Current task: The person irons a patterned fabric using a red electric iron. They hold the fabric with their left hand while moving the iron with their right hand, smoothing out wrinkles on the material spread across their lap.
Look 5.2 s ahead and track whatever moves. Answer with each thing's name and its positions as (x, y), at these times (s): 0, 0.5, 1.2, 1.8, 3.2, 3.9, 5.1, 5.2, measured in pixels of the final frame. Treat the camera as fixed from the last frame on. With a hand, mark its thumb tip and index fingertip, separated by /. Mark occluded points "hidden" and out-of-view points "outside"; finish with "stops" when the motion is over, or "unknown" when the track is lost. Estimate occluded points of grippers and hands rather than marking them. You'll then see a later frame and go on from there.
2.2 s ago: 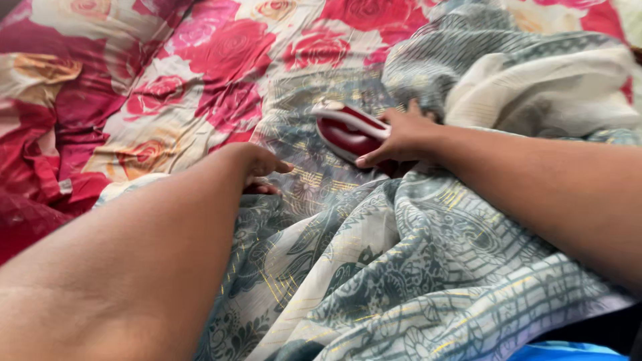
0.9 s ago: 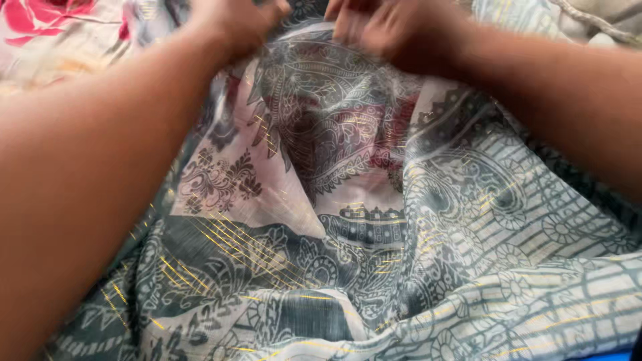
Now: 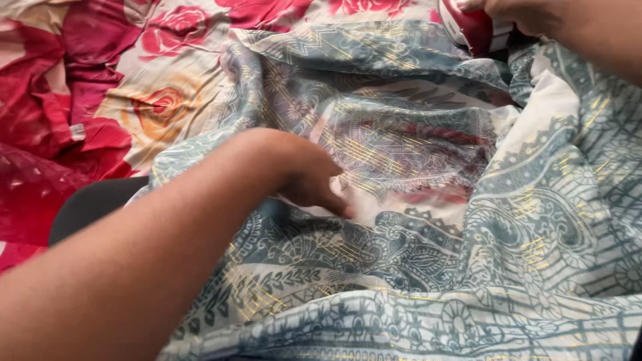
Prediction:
red and white electric iron: (473, 25) (453, 12) (419, 143) (440, 120) (430, 128) (375, 145) (383, 188) (417, 187)
grey-green patterned fabric: (411, 216) (449, 185) (419, 230) (418, 232) (418, 223) (420, 228) (414, 237) (421, 236)
left hand: (354, 218)/(337, 171) (483, 243)/(476, 217) (352, 176)/(329, 151) (352, 191)/(332, 178) (311, 196)/(316, 191) (321, 224)/(293, 194) (313, 211)/(277, 191) (316, 209)/(277, 192)
right hand: (494, 6)/(483, 13) (425, 21)/(435, 0) (427, 158)/(416, 90) (450, 155)/(444, 73) (448, 165)/(427, 87) (396, 182)/(377, 105) (419, 229)/(365, 159) (450, 232)/(393, 158)

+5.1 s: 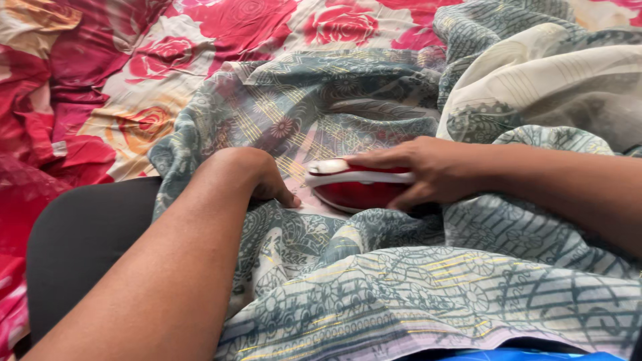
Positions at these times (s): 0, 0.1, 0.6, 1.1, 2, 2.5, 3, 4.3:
red and white electric iron: (361, 187) (390, 184) (318, 172) (421, 149) (413, 132) (421, 106) (416, 90) (327, 109)
grey-green patterned fabric: (391, 231) (398, 229) (395, 224) (406, 222) (397, 220) (396, 215) (397, 214) (386, 207)
left hand: (298, 210)/(264, 196) (301, 208)/(264, 197) (301, 196)/(248, 118) (312, 197)/(272, 128) (318, 203)/(291, 176) (321, 203)/(295, 183) (328, 200)/(301, 177) (320, 195)/(291, 192)
right hand: (393, 215)/(343, 157) (420, 215)/(367, 155) (336, 200)/(297, 139) (440, 179)/(411, 115) (426, 161)/(414, 98) (421, 132)/(425, 68) (413, 112)/(421, 50) (318, 132)/(326, 68)

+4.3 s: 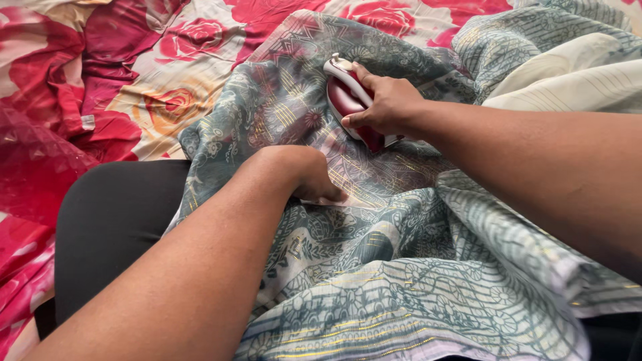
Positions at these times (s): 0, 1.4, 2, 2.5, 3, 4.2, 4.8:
red and white electric iron: (354, 105) (348, 186) (348, 186) (348, 186) (435, 165) (435, 149) (361, 174)
grey-green patterned fabric: (406, 211) (443, 171) (485, 198) (534, 151) (497, 239) (486, 232) (481, 158)
left hand: (340, 194)/(310, 187) (545, 287)/(551, 263) (576, 300)/(542, 276) (631, 262)/(562, 246) (406, 100)/(380, 103) (269, 165)/(288, 155) (201, 153)/(207, 156)
right hand: (342, 128)/(356, 63) (552, 75)/(553, 62) (614, 63)/(634, 59) (538, 61)/(553, 31) (441, 207)/(426, 123) (430, 182)/(432, 110) (369, 215)/(361, 138)

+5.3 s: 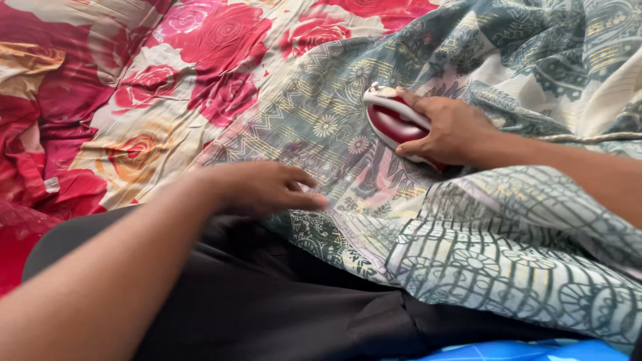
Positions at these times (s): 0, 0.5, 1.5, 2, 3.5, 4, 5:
red and white electric iron: (403, 126) (409, 127) (409, 127) (408, 131) (354, 112) (330, 117) (384, 156)
grey-green patterned fabric: (431, 196) (433, 198) (430, 202) (412, 208) (396, 212) (395, 205) (404, 213)
left hand: (305, 214)/(294, 189) (264, 247)/(251, 235) unknown
right hand: (396, 157)/(398, 91) (406, 154)/(410, 86) (404, 156)/(408, 87) (407, 160)/(408, 89) (370, 141)/(355, 83) (340, 146)/(327, 88) (416, 183)/(385, 135)

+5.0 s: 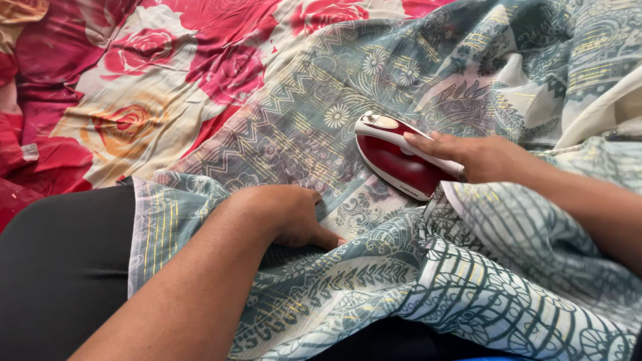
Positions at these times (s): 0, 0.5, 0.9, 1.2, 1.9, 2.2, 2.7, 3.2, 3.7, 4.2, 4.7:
red and white electric iron: (403, 158) (333, 115) (303, 101) (348, 139) (302, 120) (284, 106) (374, 161) (284, 130) (324, 150) (307, 149) (272, 138)
grey-green patterned fabric: (411, 216) (403, 205) (400, 204) (408, 210) (404, 205) (401, 201) (408, 218) (401, 206) (400, 211) (405, 213) (401, 209)
left hand: (342, 250)/(311, 207) (341, 245)/(312, 220) (339, 245)/(308, 229) (339, 247)/(314, 220) (334, 249)/(309, 228) (335, 248)/(305, 224) (340, 245)/(314, 203) (332, 247)/(302, 227) (332, 248)/(306, 224) (325, 253)/(301, 222) (327, 252)/(296, 224)
right hand: (431, 188)/(404, 135) (354, 152)/(330, 93) (323, 136)/(299, 76) (370, 176)/(343, 118) (326, 154)/(300, 94) (307, 140)/(279, 79) (398, 202)/(363, 140) (316, 163)/(280, 108) (349, 184)/(312, 126) (337, 195)/(300, 130) (298, 178)/(262, 115)

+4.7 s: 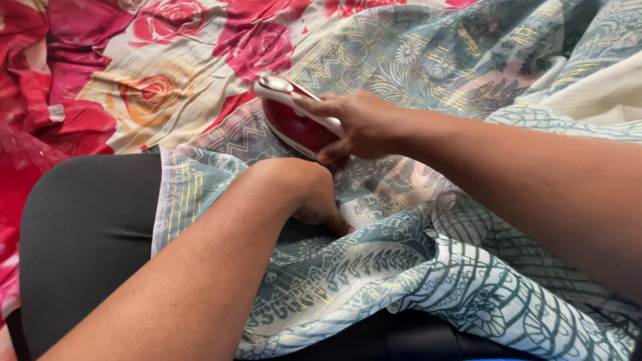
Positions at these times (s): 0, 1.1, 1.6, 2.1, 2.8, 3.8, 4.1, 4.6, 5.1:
red and white electric iron: (301, 120) (284, 129) (402, 169) (247, 138) (412, 170) (443, 155) (371, 141) (279, 122) (450, 139)
grey-green patterned fabric: (421, 206) (417, 209) (434, 221) (404, 216) (434, 221) (434, 214) (426, 206) (417, 201) (435, 206)
left hand: (346, 240)/(315, 209) (349, 242)/(316, 205) (364, 222)/(316, 208) (318, 208)/(301, 206) (342, 209)/(312, 202) (355, 215)/(318, 201) (360, 213)/(323, 198) (356, 215)/(324, 193) (366, 216)/(330, 203)
right hand: (323, 164)/(293, 96) (317, 176)/(278, 109) (428, 213)/(390, 145) (282, 165)/(239, 129) (452, 205)/(407, 146) (480, 191)/(436, 133) (411, 177)/(366, 119) (320, 158)/(276, 102) (472, 178)/(448, 114)

